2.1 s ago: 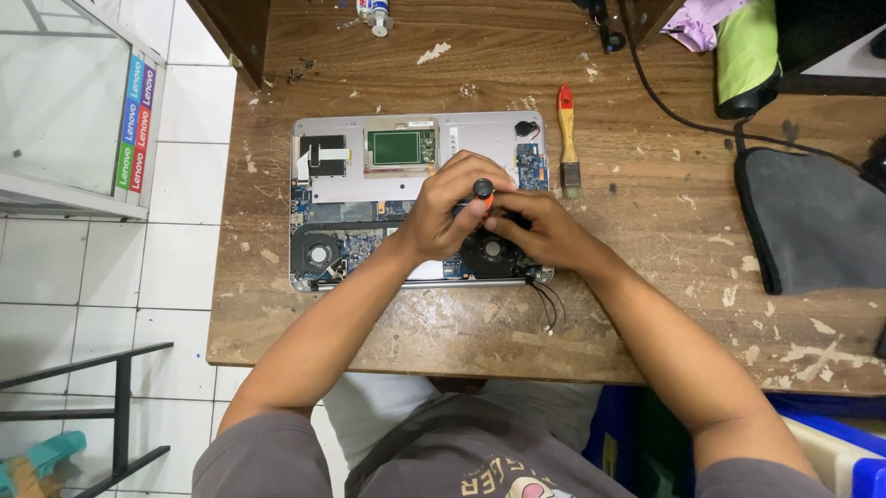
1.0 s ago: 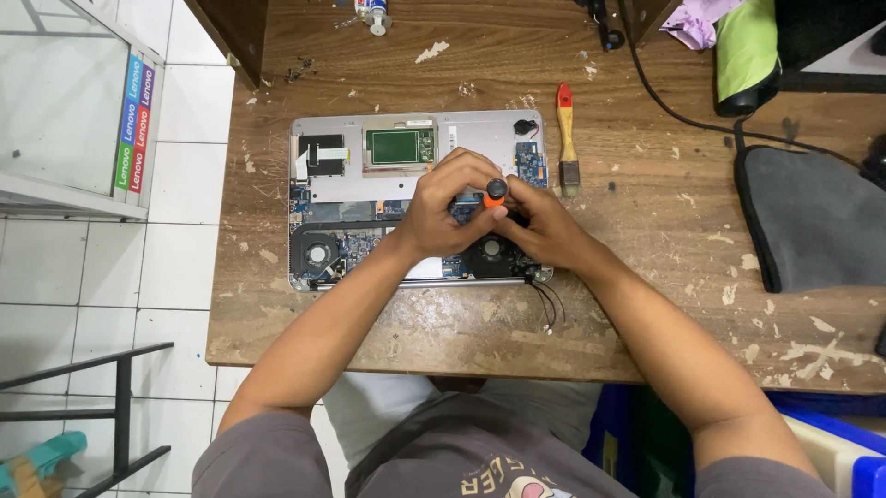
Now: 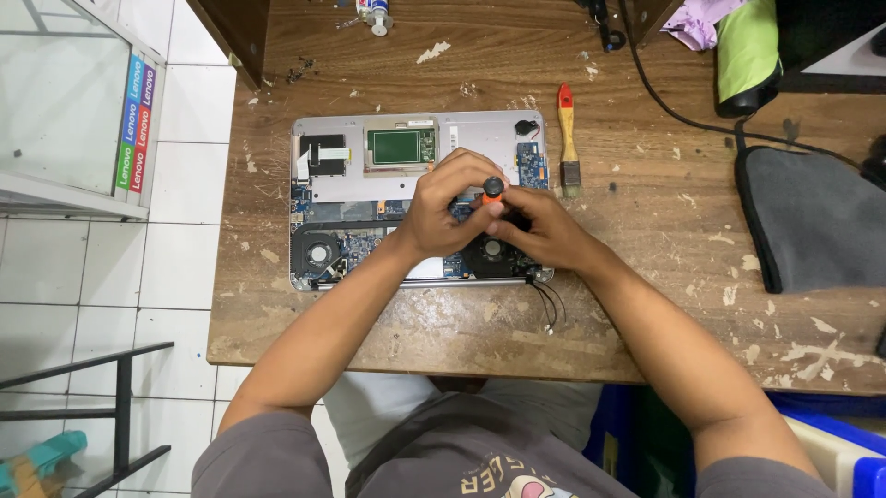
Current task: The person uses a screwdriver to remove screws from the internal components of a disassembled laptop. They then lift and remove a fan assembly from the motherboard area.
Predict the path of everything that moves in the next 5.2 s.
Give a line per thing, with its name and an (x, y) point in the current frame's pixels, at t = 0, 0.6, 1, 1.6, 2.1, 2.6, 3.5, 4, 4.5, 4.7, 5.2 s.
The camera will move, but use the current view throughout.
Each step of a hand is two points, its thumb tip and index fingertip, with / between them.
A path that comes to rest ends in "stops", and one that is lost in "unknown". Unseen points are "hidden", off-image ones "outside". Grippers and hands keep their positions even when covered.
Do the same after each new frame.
left hand: (504, 205)/(505, 193) (505, 206)/(507, 191) (497, 207)/(515, 191) (513, 214)/(514, 188) (514, 212)/(512, 189) (519, 215)/(510, 191) (515, 211)/(509, 191) (503, 207)/(514, 189) (491, 202)/(515, 182) (512, 211)/(514, 188) (496, 203)/(515, 188)

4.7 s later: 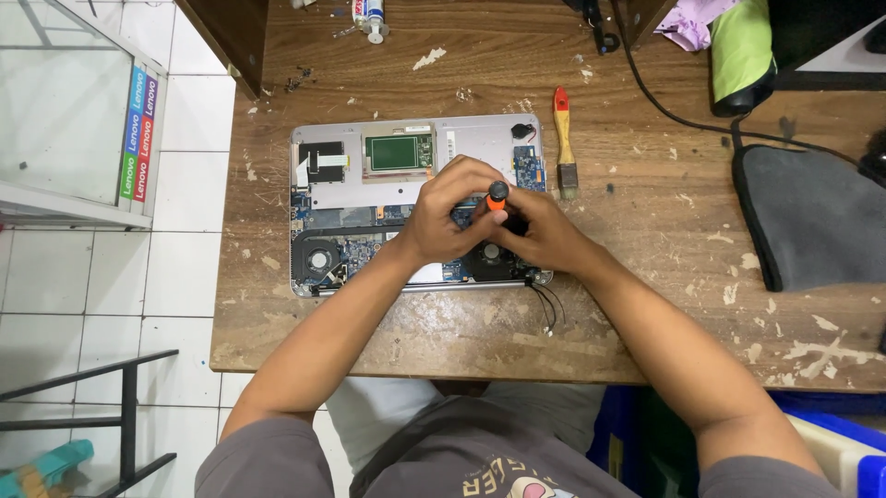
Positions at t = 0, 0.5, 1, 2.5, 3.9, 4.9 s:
left hand: (508, 213)/(510, 191) (492, 206)/(511, 190) (490, 211)/(511, 197) (497, 210)/(511, 198) stops
right hand: (479, 227)/(474, 211) (481, 224)/(484, 227) (486, 224)/(475, 218) (485, 224)/(478, 217) (483, 219)/(470, 206) (480, 228)/(471, 217)

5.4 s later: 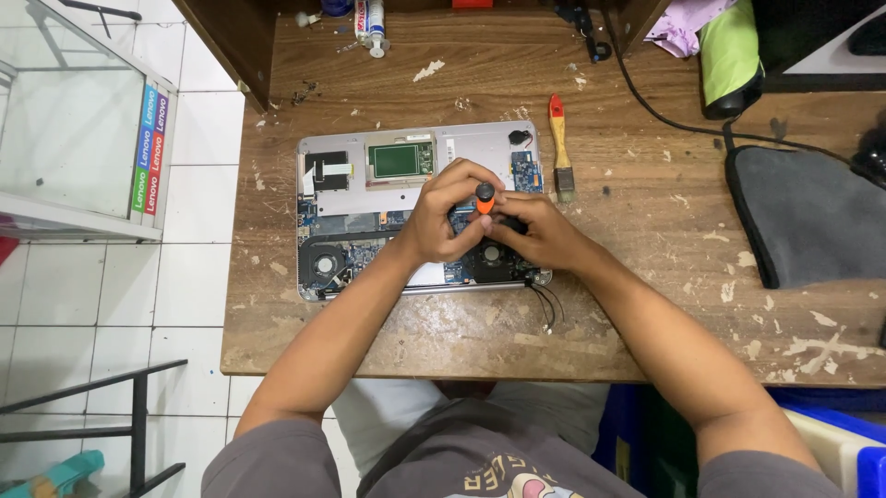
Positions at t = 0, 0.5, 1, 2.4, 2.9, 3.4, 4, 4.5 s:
left hand: (499, 214)/(498, 208) (505, 216)/(484, 207) (498, 214)/(497, 203) (506, 215)/(497, 200) (498, 213)/(493, 199) (500, 212)/(501, 202) (500, 208)/(492, 183) (507, 221)/(494, 191)

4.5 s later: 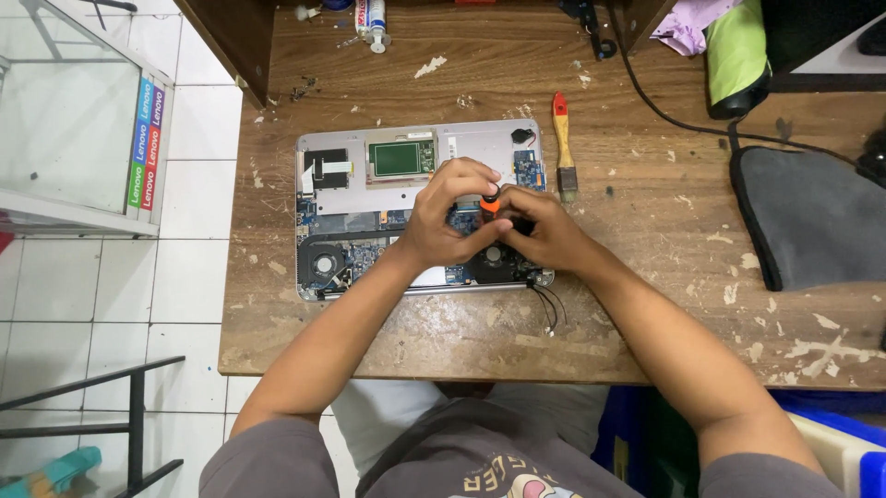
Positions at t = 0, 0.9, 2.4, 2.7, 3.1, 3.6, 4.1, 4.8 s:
orange and black screwdriver: (490, 205) (496, 204) (460, 156) (453, 155) (449, 153) (479, 187) (492, 200) (515, 210)
left hand: (510, 222)/(497, 192) (503, 215)/(511, 189) (465, 157)/(470, 147) (460, 155)/(463, 146) (453, 154)/(458, 146) (488, 195)/(493, 188) (500, 207)/(505, 200) (523, 224)/(526, 208)
right hand: (485, 223)/(489, 222) (485, 222)/(493, 226) (513, 194)/(511, 163) (498, 200)/(508, 189) (516, 198)/(525, 196) (643, 181)/(634, 180) (644, 209)/(634, 206) (622, 182)/(625, 182)

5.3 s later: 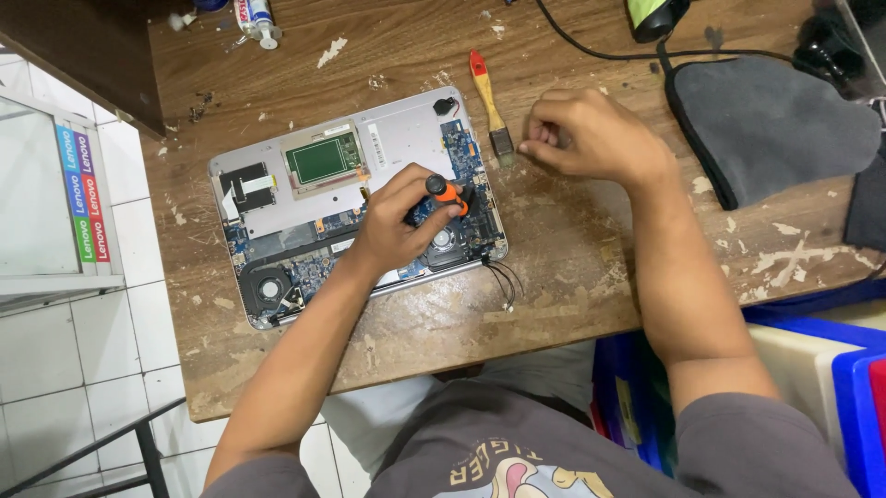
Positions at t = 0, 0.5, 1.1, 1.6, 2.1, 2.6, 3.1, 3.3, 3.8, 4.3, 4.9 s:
orange and black screwdriver: (447, 195) (476, 206) (476, 223) (468, 213) (461, 202) (471, 203) (468, 200) (465, 200) (466, 194) (483, 186) (463, 187)
left hand: (460, 209)/(459, 188) (481, 215)/(456, 205) (468, 231)/(495, 193) (476, 216)/(490, 205) (471, 210)/(466, 194) (481, 209)/(479, 191) (477, 204)/(480, 186) (489, 207)/(474, 187) (484, 198)/(471, 180) (487, 196)/(489, 175) (482, 189)/(465, 171)
right hand: (525, 150)/(530, 148) (442, 228)/(450, 208) (463, 233)/(447, 211) (467, 221)/(459, 205) (467, 210)/(462, 217) (473, 219)/(479, 215) (466, 225)/(465, 218) (458, 224)/(470, 203) (458, 219)/(463, 211) (441, 203)/(450, 196) (451, 213)/(468, 183)

